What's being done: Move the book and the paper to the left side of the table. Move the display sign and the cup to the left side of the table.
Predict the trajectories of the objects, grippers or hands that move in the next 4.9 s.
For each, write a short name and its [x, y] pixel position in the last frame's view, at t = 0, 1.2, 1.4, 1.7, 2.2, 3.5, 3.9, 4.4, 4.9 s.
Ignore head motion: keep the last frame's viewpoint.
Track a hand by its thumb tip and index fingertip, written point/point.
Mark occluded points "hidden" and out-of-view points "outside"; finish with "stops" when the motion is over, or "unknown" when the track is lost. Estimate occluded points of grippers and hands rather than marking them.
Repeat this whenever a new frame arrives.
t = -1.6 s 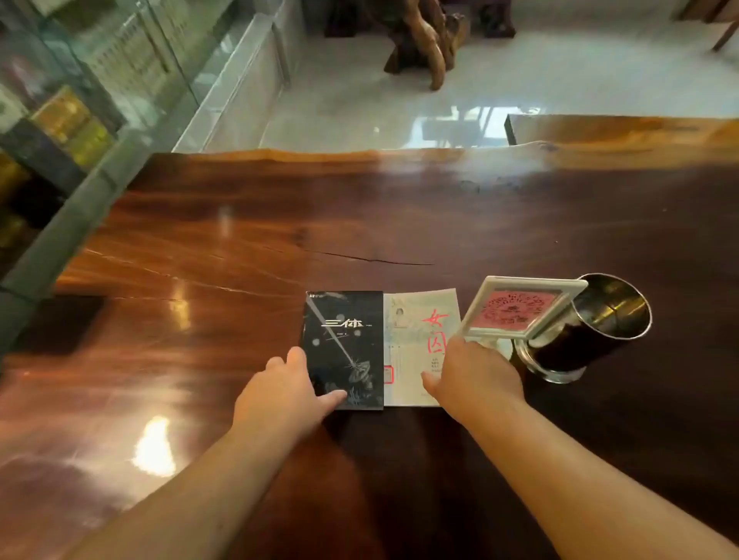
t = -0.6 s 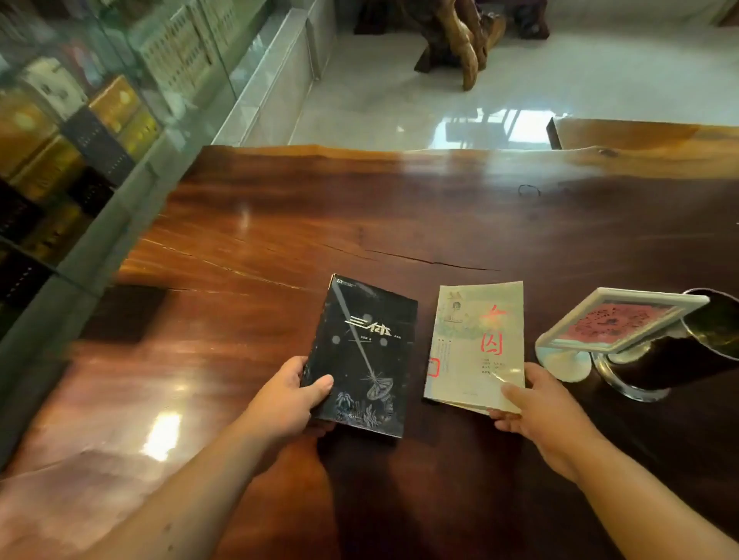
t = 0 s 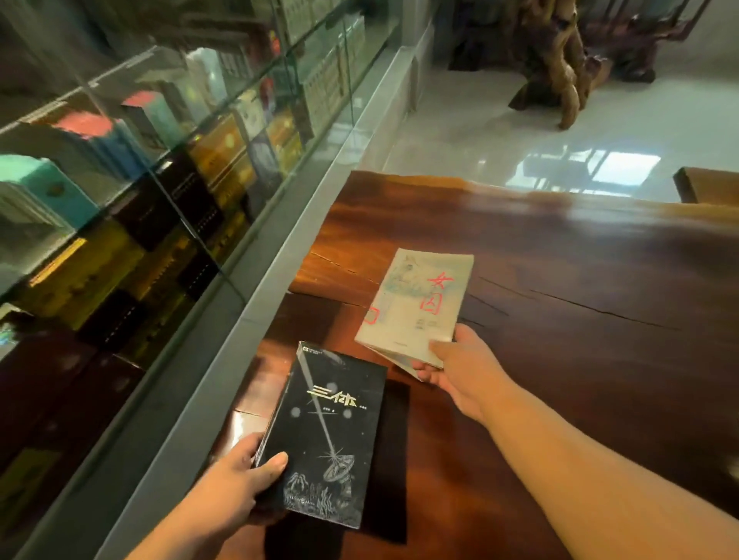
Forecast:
black book: [324, 431] [292, 425] [292, 427] [302, 442] stops
pale paper booklet with red characters: [418, 307] [324, 310] stops
white-framed pink display sign: outside outside outside outside outside outside outside [504, 300] [421, 308]
tall metal cup: outside outside outside outside outside outside outside [586, 330] [501, 325]
left hand: [284, 459]/[289, 442] [263, 437]/[228, 450] [278, 438]/[234, 435] [278, 432]/[239, 404] [412, 432]/[386, 378] outside outside [509, 279]/[517, 269] [413, 291]/[423, 280]
right hand: [432, 348]/[427, 330] [359, 356]/[365, 339] [363, 362]/[369, 349] [361, 367]/[370, 348] [471, 423]/[478, 361] outside outside [643, 342]/[645, 354] [531, 331]/[531, 337]

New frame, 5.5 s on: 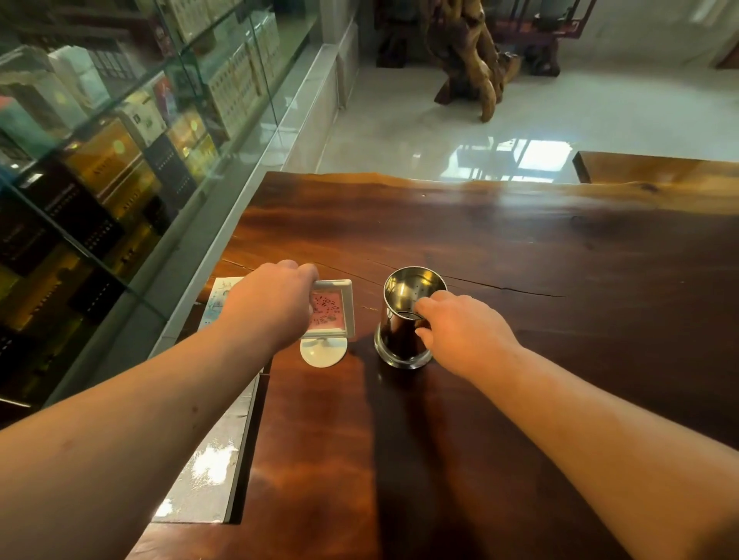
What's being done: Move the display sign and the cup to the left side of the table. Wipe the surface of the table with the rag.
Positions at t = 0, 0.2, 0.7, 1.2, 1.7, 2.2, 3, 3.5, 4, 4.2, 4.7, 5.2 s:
left hand: [318, 306]/[319, 279] [346, 321]/[325, 258] outside/[725, 335] unknown
right hand: [416, 326]/[418, 314] [409, 338]/[424, 278] outside unknown

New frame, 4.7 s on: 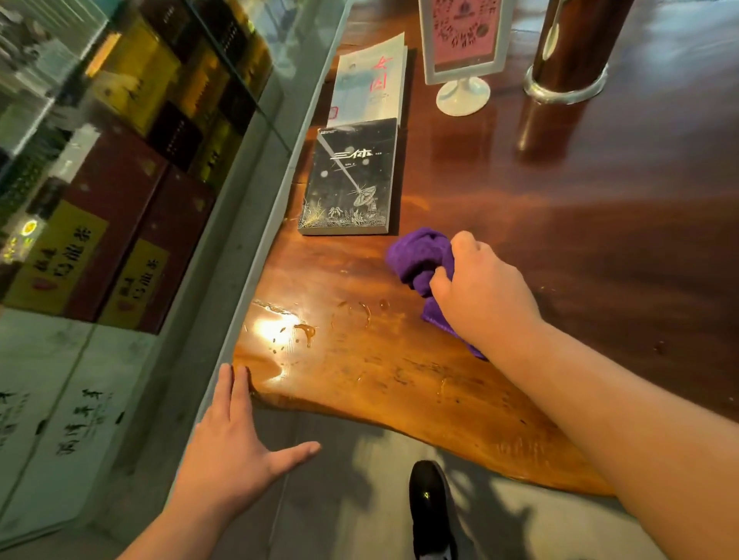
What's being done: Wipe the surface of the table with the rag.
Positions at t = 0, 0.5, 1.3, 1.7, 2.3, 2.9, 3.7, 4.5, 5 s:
purple rag: [425, 277] [416, 270] [257, 346] [316, 331] [298, 378] [281, 366] [327, 327] outside outside
left hand: [319, 443]/[235, 362] [330, 406]/[233, 347] [326, 409]/[248, 352] [330, 400]/[232, 350] [327, 398]/[235, 351] [329, 398]/[230, 345] [307, 371]/[239, 339] outside outside
right hand: [437, 262]/[450, 259] [431, 277]/[444, 265] [281, 349]/[281, 330] [341, 329]/[340, 317] [326, 370]/[321, 359] [308, 359]/[303, 349] [352, 311]/[354, 303] outside outside

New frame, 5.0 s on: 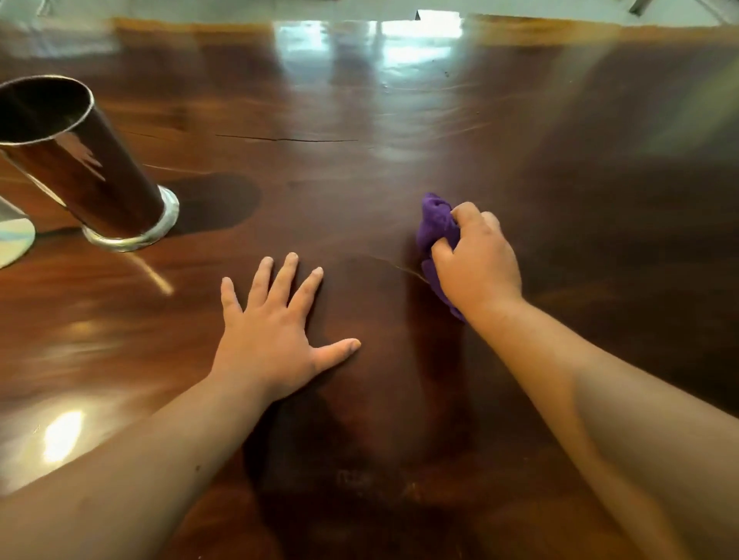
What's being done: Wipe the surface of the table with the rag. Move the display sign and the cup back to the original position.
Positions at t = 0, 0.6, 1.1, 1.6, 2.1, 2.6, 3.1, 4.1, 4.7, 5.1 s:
white-framed pink display sign: [9, 231] [9, 231] [9, 231] [9, 231] [9, 231] [9, 231] [9, 231] [9, 231] outside [107, 135]
tall metal cup: [83, 165] [83, 165] [83, 165] [83, 165] [83, 165] [83, 165] [83, 165] [83, 165] [101, 172] [261, 130]
purple rag: [438, 242] [378, 262] [349, 244] [461, 220] [334, 267] [396, 234] [359, 252] [108, 398] [153, 424] [153, 424]
left hand: [356, 335]/[318, 264] [358, 333]/[319, 271] [359, 334]/[320, 274] [358, 333]/[320, 270] [360, 332]/[319, 275] [359, 334]/[320, 266] [358, 331]/[320, 267] outside outside [47, 43]/[41, 34]
right hand: [444, 237]/[449, 229] [387, 288]/[385, 272] [363, 262]/[362, 248] [470, 230]/[472, 224] [343, 287]/[343, 269] [410, 241]/[413, 233] [366, 266]/[368, 254] [4, 471]/[39, 433] [36, 158]/[46, 142] [238, 100]/[244, 109]

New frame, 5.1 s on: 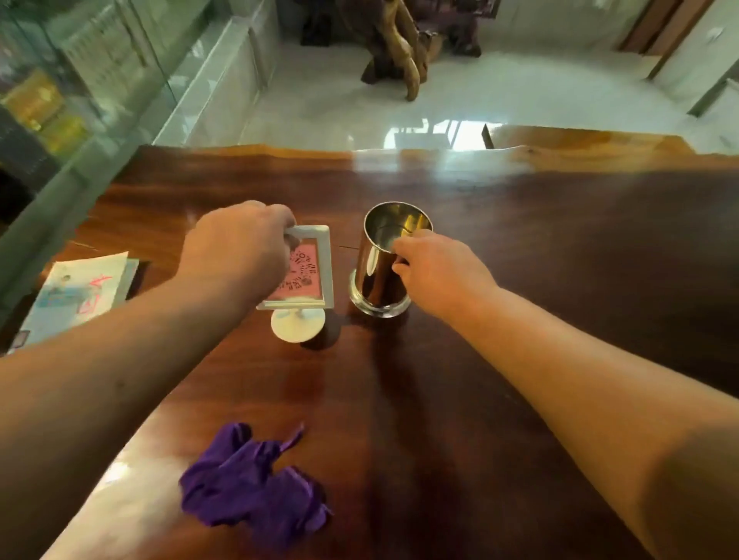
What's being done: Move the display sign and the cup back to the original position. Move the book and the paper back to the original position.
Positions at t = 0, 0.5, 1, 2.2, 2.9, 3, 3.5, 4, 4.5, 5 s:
black book: [60, 417] [60, 417] [60, 417] [53, 432] [30, 418] [37, 385] [233, 319] [271, 333] [259, 325] [259, 325]
pale paper booklet with red characters: [75, 298] [75, 298] [75, 298] [102, 300] [179, 278] [222, 282] [339, 322] [354, 327] stops
white-framed pink display sign: [298, 270] [457, 272] [460, 281] hidden [437, 280] stops
tall metal cup: [388, 259] [518, 283] [520, 289] hidden [515, 297] stops
left hand: [299, 234]/[293, 227] [464, 240]/[456, 234] [460, 258]/[451, 226] [20, 440]/outside outside [11, 373]/outside [221, 305]/[202, 310] [268, 328]/[232, 322] [239, 347]/[220, 317] [183, 440]/[174, 422]
right hand: [397, 260]/[399, 266] [549, 283]/[548, 287] [551, 290]/[558, 250] [76, 331]/[113, 320] [192, 284]/[187, 280] [239, 287]/[236, 287] [367, 338]/[369, 335] [380, 345]/[394, 342] [271, 416]/[285, 405] [235, 463]/[245, 451]

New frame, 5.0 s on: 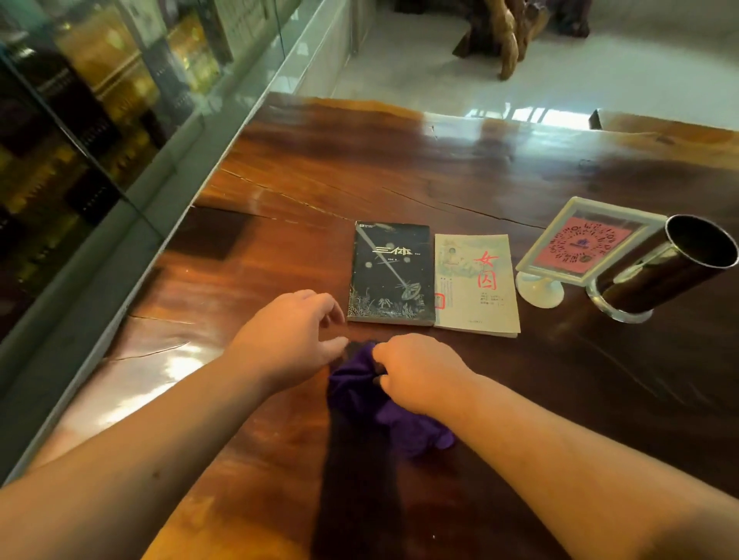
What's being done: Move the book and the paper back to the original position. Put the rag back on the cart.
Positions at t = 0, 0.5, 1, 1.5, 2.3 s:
purple rag: [379, 404] [507, 425] hidden hidden hidden
left hand: [348, 341]/[341, 325] [548, 383]/[552, 338] unknown
right hand: [374, 375]/[381, 368] [606, 406]/[619, 391] unknown

